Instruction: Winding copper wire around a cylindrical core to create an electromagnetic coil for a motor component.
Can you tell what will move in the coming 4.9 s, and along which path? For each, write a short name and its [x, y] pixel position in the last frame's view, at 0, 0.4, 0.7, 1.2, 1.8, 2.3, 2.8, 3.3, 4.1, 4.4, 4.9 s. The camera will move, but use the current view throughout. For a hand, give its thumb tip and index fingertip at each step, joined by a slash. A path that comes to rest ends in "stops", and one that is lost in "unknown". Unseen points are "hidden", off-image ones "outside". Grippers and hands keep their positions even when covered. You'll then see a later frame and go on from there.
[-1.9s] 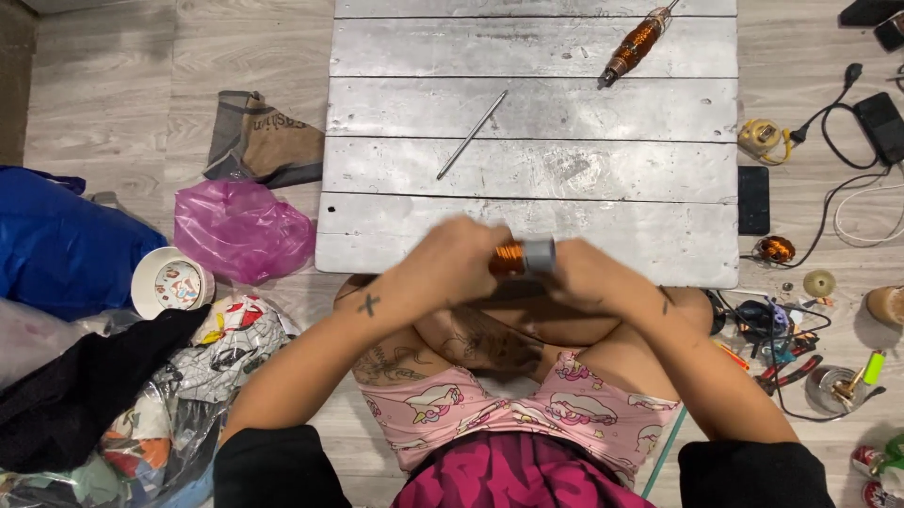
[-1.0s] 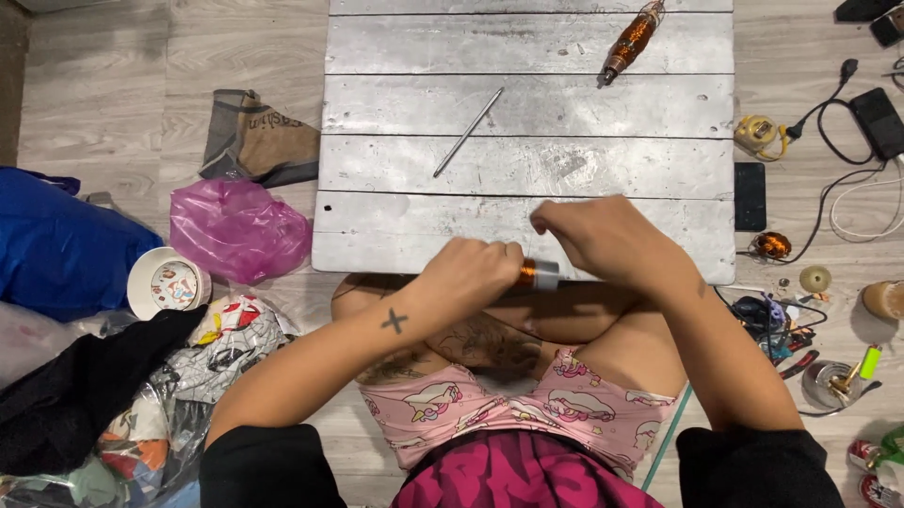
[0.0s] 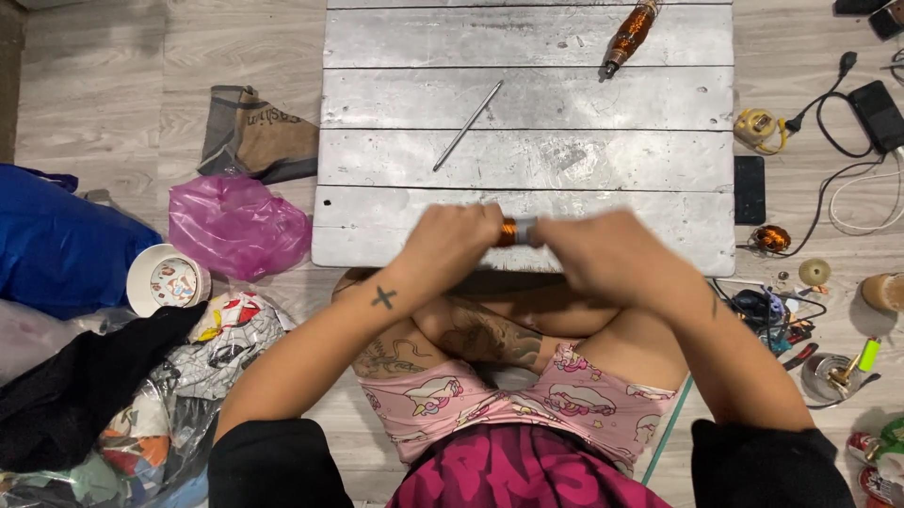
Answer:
gray pipe wound with copper wire: [490, 231] [467, 203] [512, 262] [515, 272] [501, 249] [520, 266] [525, 277] [524, 282] [490, 215] [510, 278] [498, 248]
left hand: [475, 220]/[480, 221] [460, 207]/[464, 206] [492, 249]/[500, 245] [498, 263]/[502, 261] [483, 240]/[487, 240] [499, 245]/[502, 250] [504, 253]/[507, 255] [509, 264]/[509, 265] [478, 211]/[479, 213] [495, 280]/[500, 262] [479, 245]/[487, 236]
right hand: [547, 283]/[540, 245] [540, 306]/[517, 265] [546, 234]/[531, 224] [544, 236]/[540, 236] [527, 279]/[526, 289] [532, 277]/[521, 266] [543, 270]/[533, 257] [554, 247]/[544, 240] [513, 291]/[519, 275] [531, 228]/[530, 235] [538, 212]/[534, 223]

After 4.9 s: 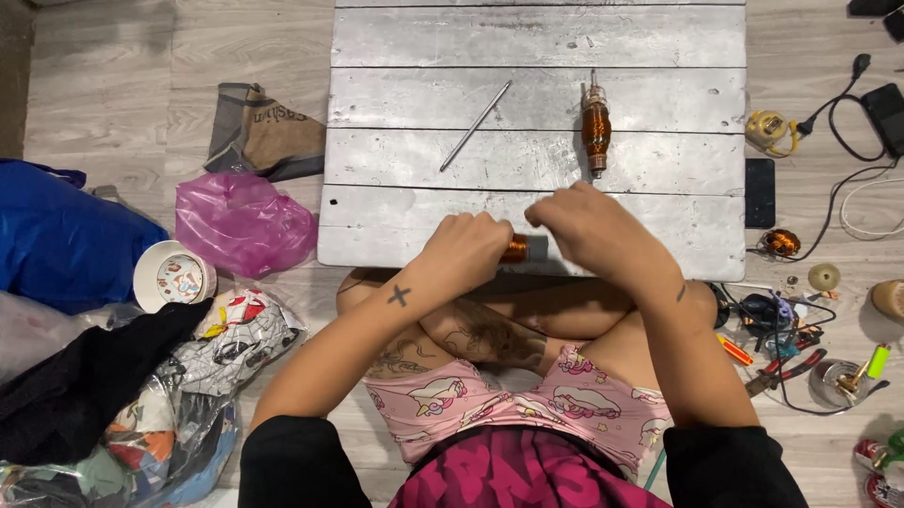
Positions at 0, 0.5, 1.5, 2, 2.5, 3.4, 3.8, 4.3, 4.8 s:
gray pipe wound with copper wire: [501, 248] [495, 187] [482, 226] [437, 202] [427, 203] [368, 164] [340, 145] [324, 159] [293, 162]
motor armature with copper windings: [596, 128] [596, 128] [575, 165] [607, 146] [599, 144] [638, 142] [626, 168] [660, 152] [678, 130]
left hand: [483, 244]/[490, 236] [482, 188]/[484, 191] [502, 239]/[476, 214] [463, 212]/[432, 194] [447, 216]/[420, 192] [387, 166]/[360, 153] [362, 149]/[331, 139] [342, 160]/[312, 148] [317, 164]/[286, 148]
right hand: [542, 213]/[538, 223] [524, 214]/[527, 223] [611, 166]/[571, 142] [634, 158]/[606, 125] [620, 162]/[621, 138] [647, 162]/[650, 131] [643, 187]/[638, 152] [667, 176]/[675, 144] [689, 158]/[687, 132]

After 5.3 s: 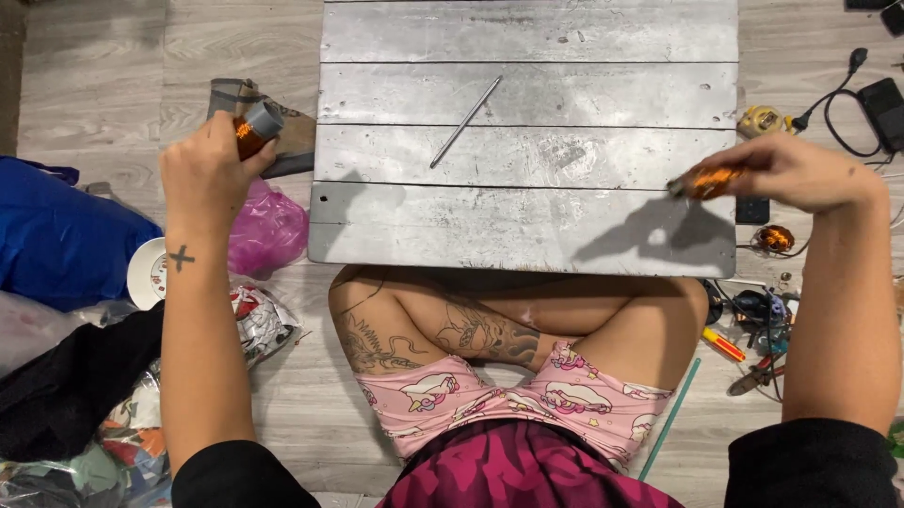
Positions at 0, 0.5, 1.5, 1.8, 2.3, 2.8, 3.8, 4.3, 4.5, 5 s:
gray pipe wound with copper wire: [244, 138] [223, 151] [229, 94] [428, 170] [440, 176] [455, 201] [528, 240] [526, 67] [520, 68] [525, 74]
motor armature with copper windings: [713, 182] [667, 112] [636, 106] [655, 98] [655, 98] [655, 98] [655, 98] [655, 98] [654, 102] [708, 22]
left hand: [271, 140]/[233, 139] [246, 151]/[203, 148] [259, 106]/[200, 82] [440, 187]/[410, 159] [460, 196]/[425, 179] [471, 219]/[449, 199] [535, 254]/[534, 214] [568, 78]/[551, 46] [558, 69]/[547, 47] [558, 82]/[551, 45]
right hand: [733, 191]/[695, 175] [659, 132]/[673, 121] [642, 127]/[655, 89] [492, 217]/[527, 117] [499, 310]/[470, 259] [511, 220]/[497, 218] [601, 174]/[584, 177] [589, 159]/[579, 122] [647, 132]/[646, 71] [688, 43]/outside

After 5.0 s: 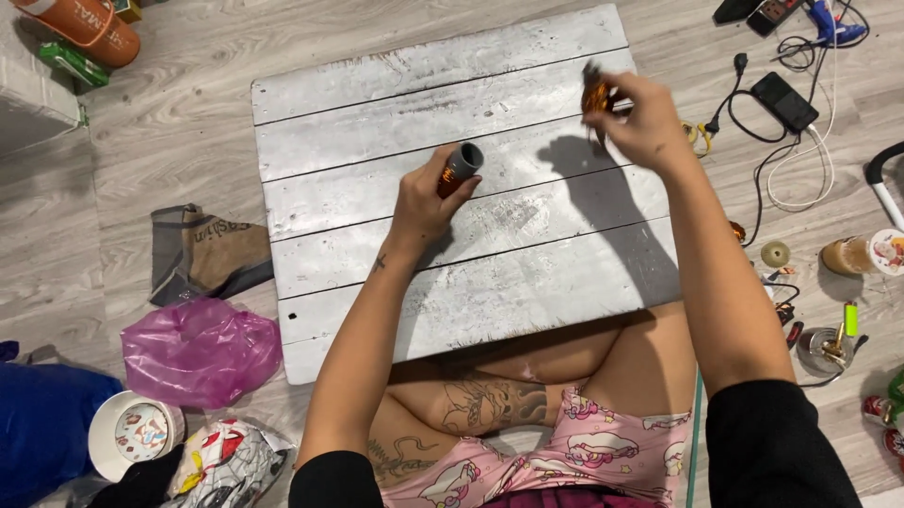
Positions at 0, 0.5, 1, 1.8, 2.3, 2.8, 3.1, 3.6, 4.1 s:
gray pipe wound with copper wire: [451, 176] [446, 174] [448, 174] [446, 173] [395, 160] [413, 201] [383, 227] [420, 207] [443, 191]
motor armature with copper windings: [597, 99] [583, 24] [583, 35] [591, 50] [551, 136] [577, 175] stops
left hand: [483, 178]/[467, 147] [478, 171]/[459, 142] [478, 175]/[459, 143] [478, 173]/[458, 142] [427, 151]/[406, 129] [448, 203]/[428, 183] [412, 241]/[404, 215] [412, 223]/[415, 191] [439, 183]/[441, 171]
right hand: [586, 117]/[589, 79] [571, 45]/[576, 8] [565, 55]/[577, 20] [555, 58]/[579, 15] [558, 148]/[548, 127] [453, 245]/[454, 204] [440, 259]/[436, 259] [454, 213]/[440, 210] [466, 163]/[459, 167]

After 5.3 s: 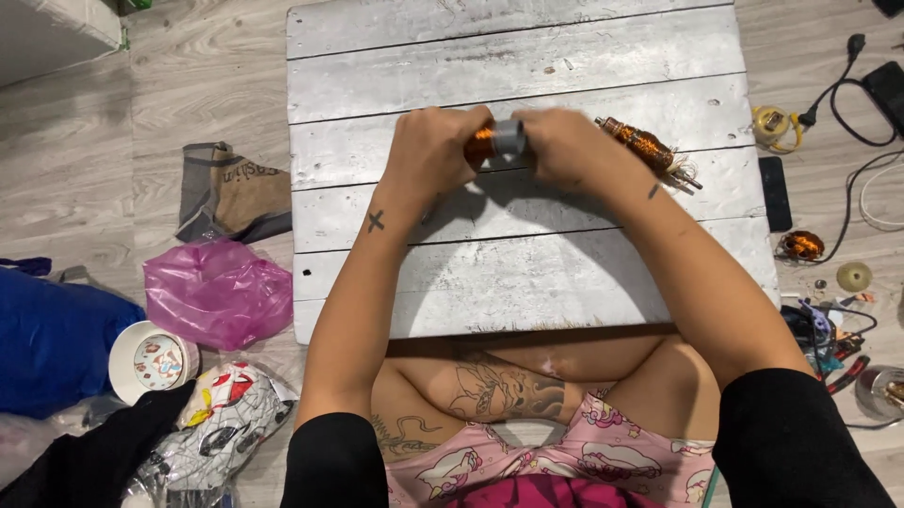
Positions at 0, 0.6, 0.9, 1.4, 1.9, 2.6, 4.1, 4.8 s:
gray pipe wound with copper wire: [473, 143] [466, 132] [485, 158] [468, 142] [462, 138] [477, 152] [475, 145] [467, 131]
left hand: [478, 141]/[481, 128] [464, 130]/[471, 121] [477, 155]/[481, 148] [461, 142]/[465, 130] [461, 138]/[464, 126] [471, 154]/[478, 142] [477, 141]/[471, 134] [456, 141]/[460, 124]
right hand: [518, 149]/[502, 145] [518, 171]/[515, 171] [522, 128]/[517, 135] [519, 144]/[512, 151] [509, 157]/[504, 165] [521, 120]/[511, 125] [525, 99]/[512, 105] [511, 179]/[519, 192]

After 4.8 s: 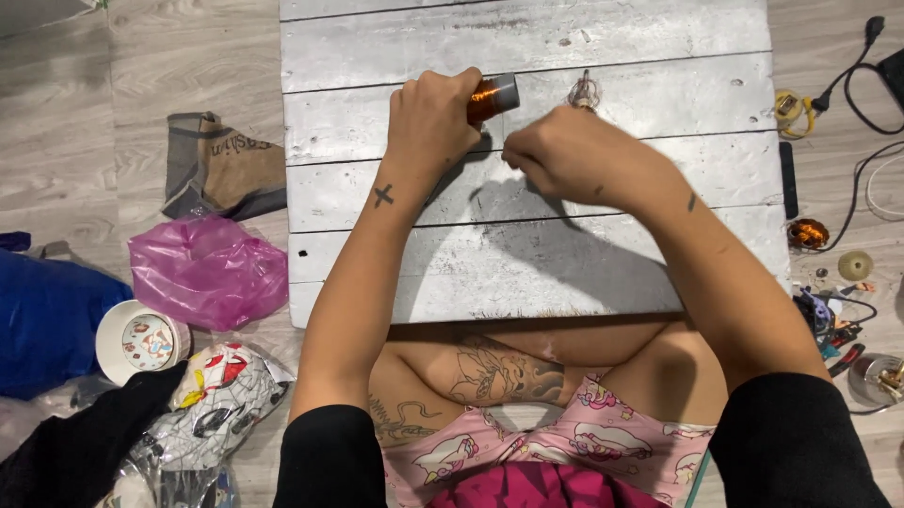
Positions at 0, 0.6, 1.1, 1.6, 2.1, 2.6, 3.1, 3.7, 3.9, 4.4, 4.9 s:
gray pipe wound with copper wire: [472, 104] [463, 93] [473, 111] [440, 75] [425, 58] [412, 71] [362, 74] [262, 147] [177, 144] [139, 142] [36, 99]
motor armature with copper windings: [582, 107] [582, 107] [582, 107] [582, 107] [582, 107] [467, 118] [567, 55] [688, 20] [705, 18] [682, 16] [689, 17]
left hand: [461, 114]/[465, 97] [458, 102]/[465, 85] [462, 114]/[465, 104] [492, 84]/[483, 33] [470, 53]/[466, 57] [455, 76]/[452, 69] [386, 78]/[408, 68] [219, 141]/[262, 120] [118, 145]/[158, 108] [73, 134]/[116, 109] outside
right hand: [519, 158]/[527, 171] [503, 142]/[514, 156] [517, 73]/[511, 77] [512, 96]/[510, 110] [524, 84]/[498, 80] [460, 126]/[452, 95] [571, 42]/[574, 6] [727, 19]/[681, 13] [737, 16]/[706, 7] [714, 10]/outside [696, 29]/outside

